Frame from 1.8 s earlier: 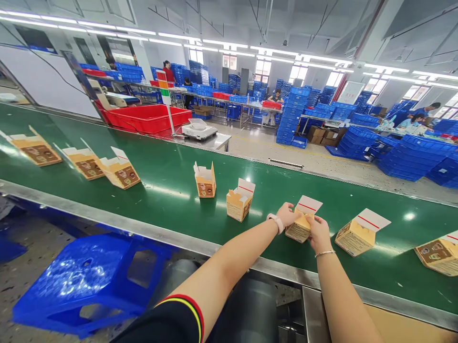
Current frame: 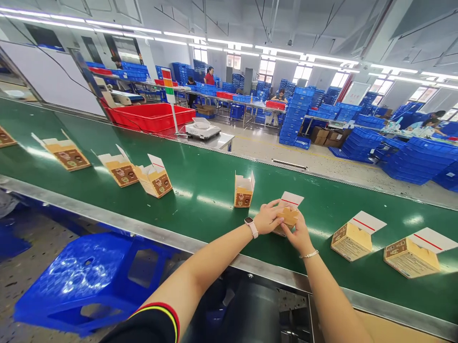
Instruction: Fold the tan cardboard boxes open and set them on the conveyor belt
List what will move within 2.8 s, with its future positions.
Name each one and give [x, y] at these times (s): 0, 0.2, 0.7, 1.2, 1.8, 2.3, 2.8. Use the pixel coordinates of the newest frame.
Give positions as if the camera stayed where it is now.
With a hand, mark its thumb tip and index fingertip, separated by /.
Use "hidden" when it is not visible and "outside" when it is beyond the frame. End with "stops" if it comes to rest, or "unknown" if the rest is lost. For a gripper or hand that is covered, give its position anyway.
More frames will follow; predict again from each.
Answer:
tan cardboard box: [288, 216] [293, 217] [302, 222] [320, 219] stops
tan cardboard box: [243, 191] [243, 191] [243, 191] [270, 196] [284, 201] [296, 208] [302, 214]
left hand: [282, 218]/[289, 211] [289, 216]/[291, 219] [299, 216]/[296, 209] [262, 185]/[259, 179] [279, 198]/[279, 185] [292, 211]/[294, 205] [301, 208]/[296, 204]
right hand: [283, 223]/[283, 212] [293, 214]/[290, 217] [302, 216]/[307, 214] [271, 218]/[278, 202] [287, 202]/[283, 205] [299, 210]/[298, 211] [305, 209]/[312, 210]

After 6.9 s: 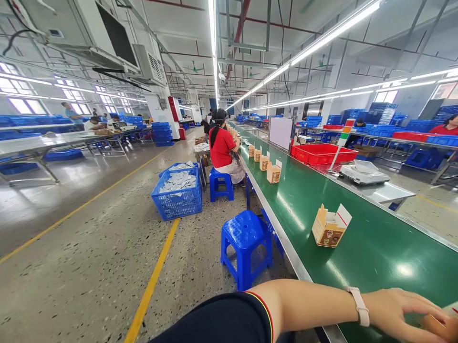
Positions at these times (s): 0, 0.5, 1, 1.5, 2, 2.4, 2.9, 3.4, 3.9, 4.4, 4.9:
tan cardboard box: [442, 325] outside outside hidden hidden hidden hidden hidden hidden hidden hidden
tan cardboard box: [329, 227] [329, 227] [329, 227] [329, 227] outside outside outside outside outside hidden hidden
left hand: outside/[450, 332] outside outside [354, 253]/[341, 238] [407, 335]/outside outside/[423, 335] outside outside outside [413, 326]/[398, 325] [396, 317]/[348, 313]

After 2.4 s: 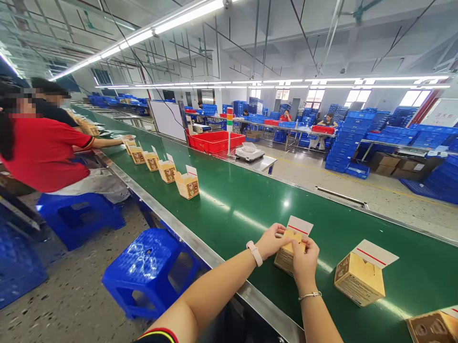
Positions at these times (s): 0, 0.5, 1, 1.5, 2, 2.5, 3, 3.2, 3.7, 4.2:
tan cardboard box: [292, 250] [300, 251] [313, 258] [316, 255] [363, 267] stops
left hand: [289, 242]/[285, 232] [298, 247]/[297, 238] [309, 242]/[311, 240] [314, 242]/[314, 235] [278, 232]/[275, 236] [269, 234]/[252, 251] [278, 234]/[267, 247] [289, 236]/[278, 245] [293, 233]/[283, 242] [294, 247]/[285, 252]
right hand: [295, 240]/[301, 241] [305, 241]/[314, 238] [320, 243]/[323, 242] [328, 249]/[328, 251] [330, 277]/[334, 274] [282, 275]/[286, 296] [292, 263]/[287, 259] [308, 256]/[298, 262] [299, 249]/[304, 265] [299, 249]/[299, 260]

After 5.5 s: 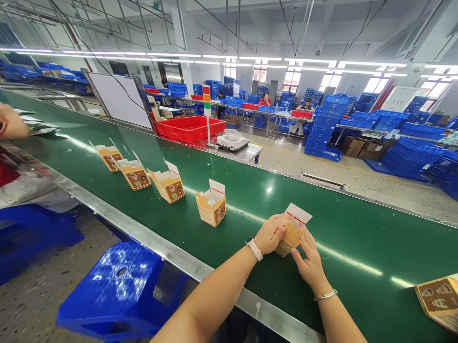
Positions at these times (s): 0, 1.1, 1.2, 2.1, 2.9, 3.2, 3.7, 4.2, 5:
tan cardboard box: [290, 233] [311, 241] [313, 242] outside stops
tan cardboard box: [212, 207] [212, 207] [212, 207] [280, 231] [300, 229] [305, 231] [314, 234] [330, 240] outside
tan cardboard box: [169, 186] [169, 186] [169, 186] [169, 186] [169, 186] [169, 186] [169, 186] [169, 186] [279, 226]
left hand: [284, 228]/[296, 226] [306, 251]/[308, 245] [308, 251]/[309, 248] [276, 221]/[277, 210] [289, 232]/[292, 222] [297, 242]/[301, 226] [303, 246]/[307, 235] [285, 233]/[286, 223] [268, 215]/[274, 208]
right hand: [292, 248]/[295, 230] [313, 242]/[306, 245] [314, 243]/[308, 245] [286, 253]/[294, 233] [298, 238]/[297, 234] [305, 236]/[301, 244] [310, 237]/[306, 234] [310, 242]/[313, 231] [286, 252]/[296, 229]

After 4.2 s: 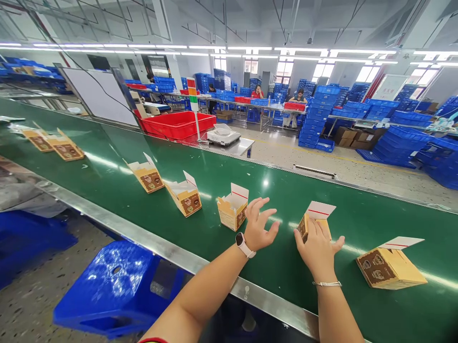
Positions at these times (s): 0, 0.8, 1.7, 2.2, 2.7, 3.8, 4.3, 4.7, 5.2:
tan cardboard box: [315, 224] [439, 285] [439, 285] [439, 285] [439, 285] [439, 285] [439, 285] [439, 285] hidden
tan cardboard box: [233, 210] [267, 215] [288, 226] [301, 233] [357, 255] stops
tan cardboard box: [185, 197] [185, 197] [185, 197] [185, 197] [248, 213] [291, 223] [285, 222] [295, 226] [306, 232]
left hand: [275, 221]/[276, 212] [258, 205]/[265, 199] [284, 225]/[279, 215] [270, 221]/[265, 212] [236, 188]/[238, 192] [289, 230]/[294, 218] [289, 226]/[291, 221] [293, 231]/[296, 227] [267, 211]/[270, 211]
right hand: [300, 229]/[304, 219] [277, 239]/[285, 217] [286, 225]/[284, 227] [295, 227]/[298, 221] [270, 243]/[273, 226] unknown

